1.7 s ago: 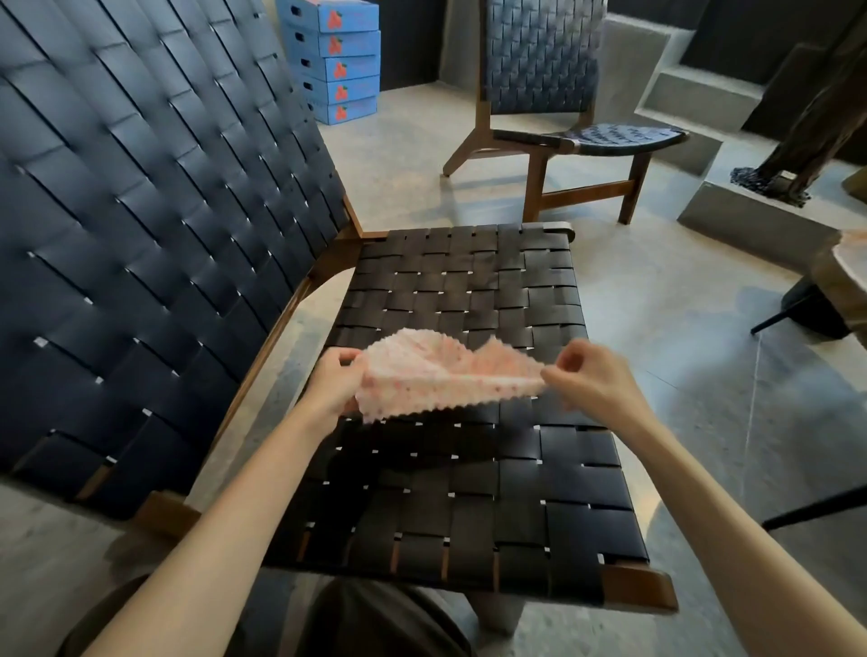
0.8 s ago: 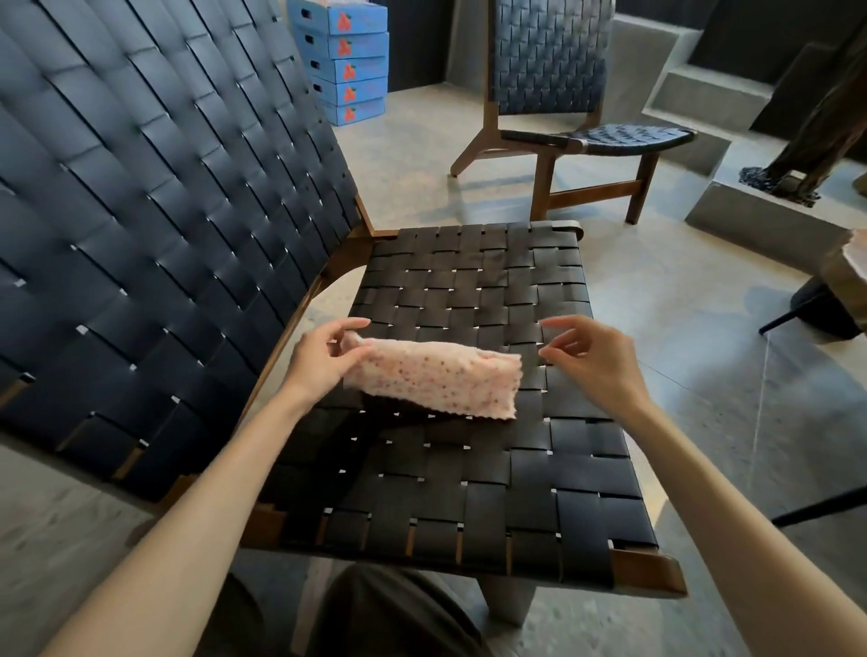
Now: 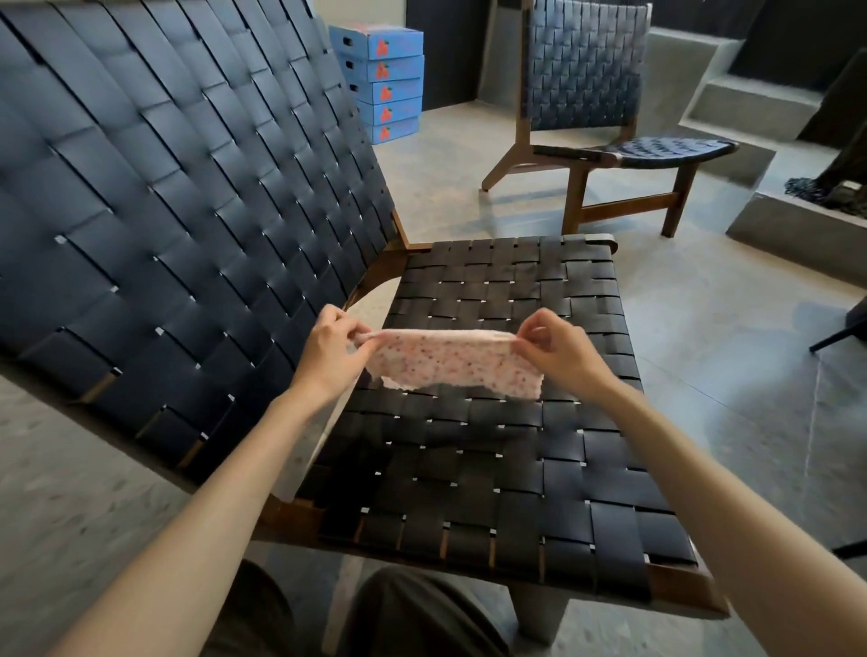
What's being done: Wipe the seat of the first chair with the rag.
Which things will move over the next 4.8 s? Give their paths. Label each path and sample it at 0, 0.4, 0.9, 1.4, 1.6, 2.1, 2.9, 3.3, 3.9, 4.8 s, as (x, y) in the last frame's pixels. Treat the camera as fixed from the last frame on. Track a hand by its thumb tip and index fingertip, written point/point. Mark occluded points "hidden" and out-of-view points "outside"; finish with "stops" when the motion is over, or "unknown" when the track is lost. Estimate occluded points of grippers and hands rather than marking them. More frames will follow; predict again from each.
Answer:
pink speckled rag: (452, 360) (478, 368) (484, 382) (534, 372) (528, 360) (528, 295) (523, 338) (520, 281) (522, 304) (525, 262)
left hand: (381, 336)/(369, 337) (419, 329)/(418, 343) (425, 329)/(473, 352) (467, 352)/(478, 344) (464, 353)/(473, 343) (461, 357)/(456, 335) stops
right hand: (513, 345)/(518, 339) (520, 318)/(538, 309) (487, 368)/(487, 345) (523, 393)/(512, 371) (514, 384)/(508, 353) (518, 308)/(528, 282) (527, 352)/(528, 323) (518, 289)/(528, 267) (528, 320)/(528, 292) (520, 273)/(534, 251)

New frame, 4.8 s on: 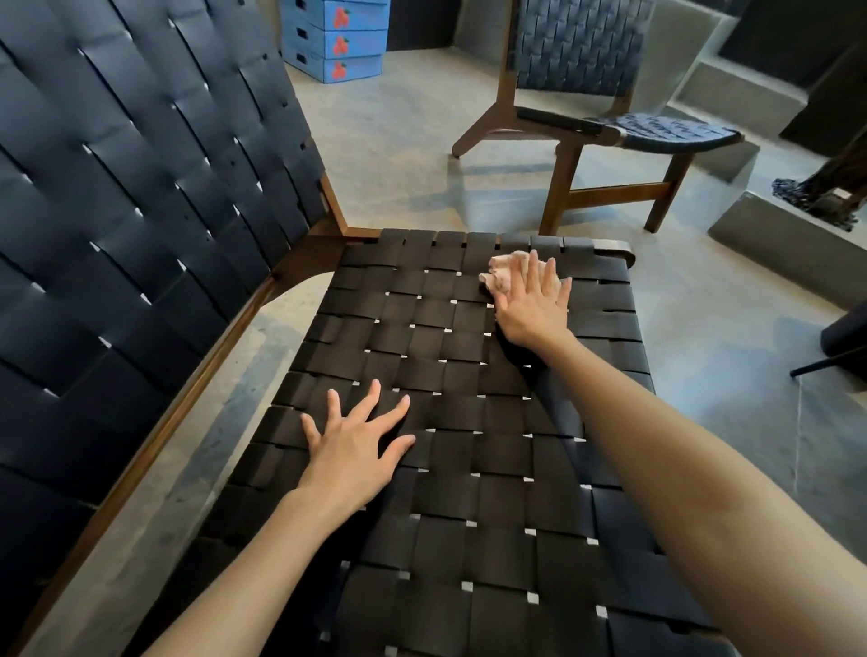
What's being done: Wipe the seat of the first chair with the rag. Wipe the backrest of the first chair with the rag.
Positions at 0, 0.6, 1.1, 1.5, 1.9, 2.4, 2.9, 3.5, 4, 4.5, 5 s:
pink speckled rag: (509, 272) (495, 366) (601, 371) (573, 431) (536, 505) (382, 618) outside hidden hidden hidden hidden
left hand: (410, 429)/(405, 388) (407, 430)/(406, 390) (411, 469)/(411, 425) (398, 495)/(401, 450) (363, 560)/(375, 497) outside/(287, 598) unknown
right hand: (502, 289)/(523, 257) (502, 386)/(503, 343) (604, 410)/(621, 351) (590, 462)/(573, 399) (553, 542)/(541, 462) (395, 645)/(387, 573) outside unknown

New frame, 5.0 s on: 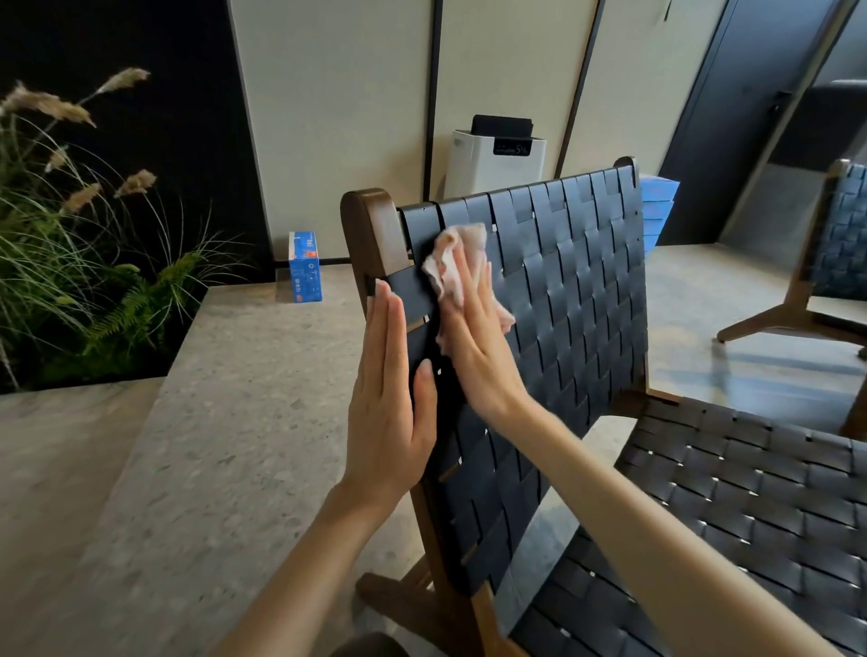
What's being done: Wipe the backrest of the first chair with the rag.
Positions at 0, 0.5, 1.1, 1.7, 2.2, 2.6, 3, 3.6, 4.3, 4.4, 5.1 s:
pink speckled rag: (459, 270) (462, 346) (467, 395) (443, 276) (439, 254) (490, 456) (433, 291) (486, 383) (522, 449) (507, 350) (493, 350)
left hand: (426, 354)/(389, 290) (422, 371)/(385, 298) (408, 411)/(385, 340) (417, 421)/(391, 345) (431, 430)/(393, 349) (426, 471)/(409, 396) (417, 493)/(418, 424) (438, 540)/(428, 468) (434, 505)/(415, 440) (432, 461)/(412, 393) (434, 344)/(425, 268)
right hand: (452, 292)/(459, 239) (455, 372)/(455, 315) (468, 419)/(464, 364) (447, 304)/(444, 248) (441, 281)/(442, 221) (487, 487)/(482, 425) (428, 326)/(433, 270) (493, 420)/(492, 361) (526, 481)/(522, 426) (517, 387)/(511, 330) (485, 373)/(484, 323)

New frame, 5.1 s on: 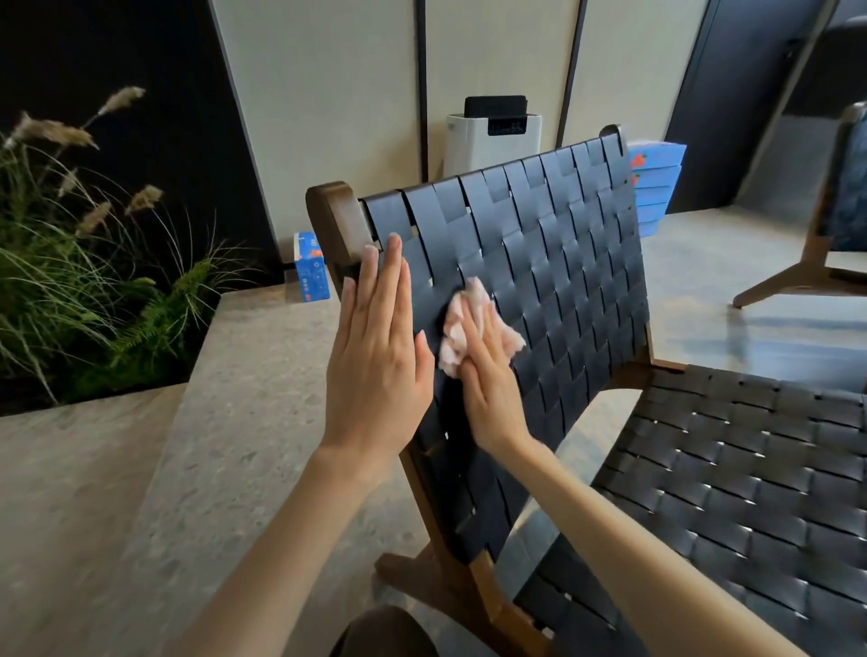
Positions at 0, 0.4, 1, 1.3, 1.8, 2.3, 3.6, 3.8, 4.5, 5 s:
pink speckled rag: (474, 329) (460, 197) (496, 184) (534, 173) (543, 238) (572, 352) (580, 304) (591, 350) (590, 357) (574, 246)
left hand: (408, 326)/(391, 255) (422, 274)/(422, 214) (466, 222)/(457, 172) (480, 220)/(481, 177) (499, 229)/(500, 184) (517, 277)/(524, 231) (512, 367)/(519, 328) (509, 370)/(516, 332) stops
right hand: (467, 352)/(463, 304) (463, 225)/(450, 169) (497, 210)/(488, 156) (533, 193)/(532, 148) (532, 249)/(539, 212) (565, 353)/(572, 329) (575, 301)/(577, 283) (587, 344)/(594, 329) (587, 351)/(591, 334) (562, 244)/(568, 224)

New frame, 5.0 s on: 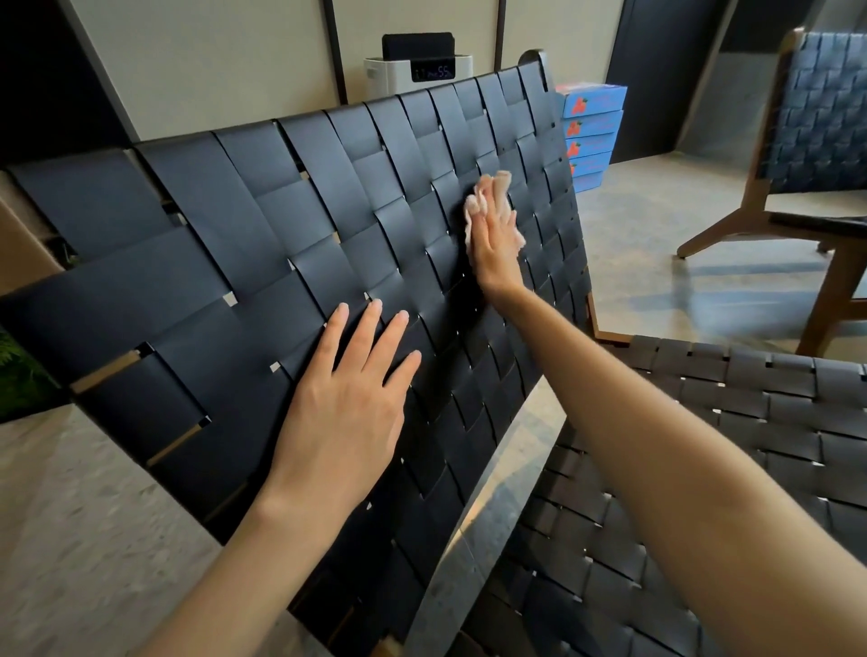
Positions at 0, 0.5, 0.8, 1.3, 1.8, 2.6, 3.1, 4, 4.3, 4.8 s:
pink speckled rag: (490, 211) (506, 283) (480, 241) (474, 253) (505, 384) (461, 430) (220, 152) (191, 318) (180, 328) (338, 491)
left hand: (396, 396)/(406, 342) (397, 398)/(408, 342) (400, 398)/(410, 341) (385, 416)/(396, 363) (370, 424)/(381, 368) (239, 444)/(224, 357) (211, 478)/(30, 377) (144, 518)/(71, 422) (170, 557)/(130, 469) (265, 617)/(192, 554)
right hand: (475, 210)/(482, 183) (492, 273)/(499, 247) (463, 244)/(469, 213) (454, 249)/(466, 214) (489, 377)/(500, 357) (434, 434)/(450, 391) (206, 228)/(160, 114) (261, 383)/(169, 282) (244, 401)/(152, 311) (387, 537)/(334, 470)

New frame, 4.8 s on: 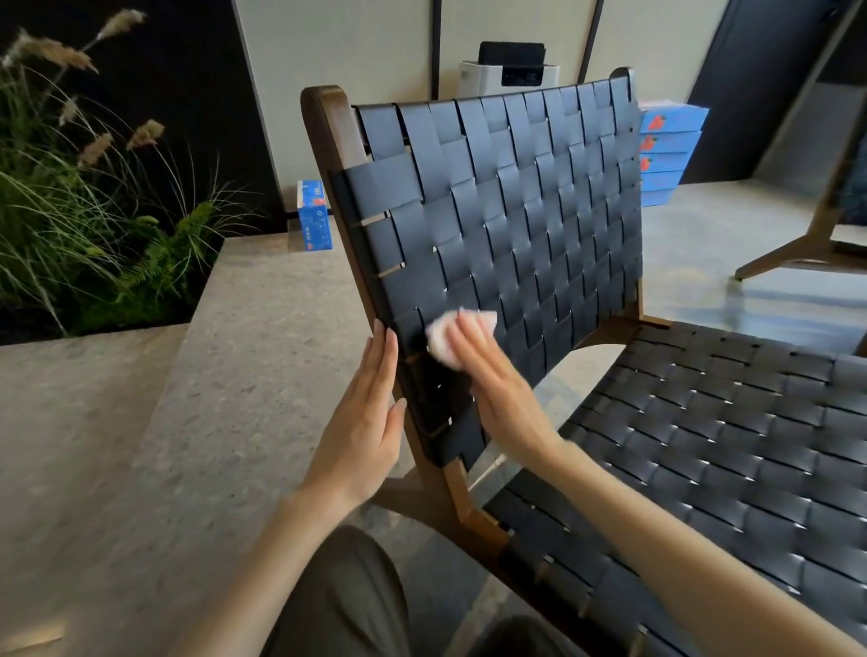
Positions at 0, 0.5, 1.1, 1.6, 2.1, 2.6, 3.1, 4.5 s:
pink speckled rag: (458, 336) (493, 412) (516, 251) (519, 311) (504, 360) (521, 360) (550, 338) (471, 500)
left hand: (408, 398)/(392, 332) (430, 396)/(394, 336) (416, 322)/(377, 268) (427, 352)/(407, 303) (433, 360)/(416, 310) (436, 368)/(438, 324) (437, 376)/(441, 329) (412, 439)/(407, 367)
right hand: (483, 372)/(460, 320) (509, 447)/(488, 399) (522, 297)/(523, 235) (525, 350)/(518, 290) (501, 394)/(498, 338) (512, 385)/(511, 344) (539, 366)/(553, 320) (465, 550)/(452, 474)

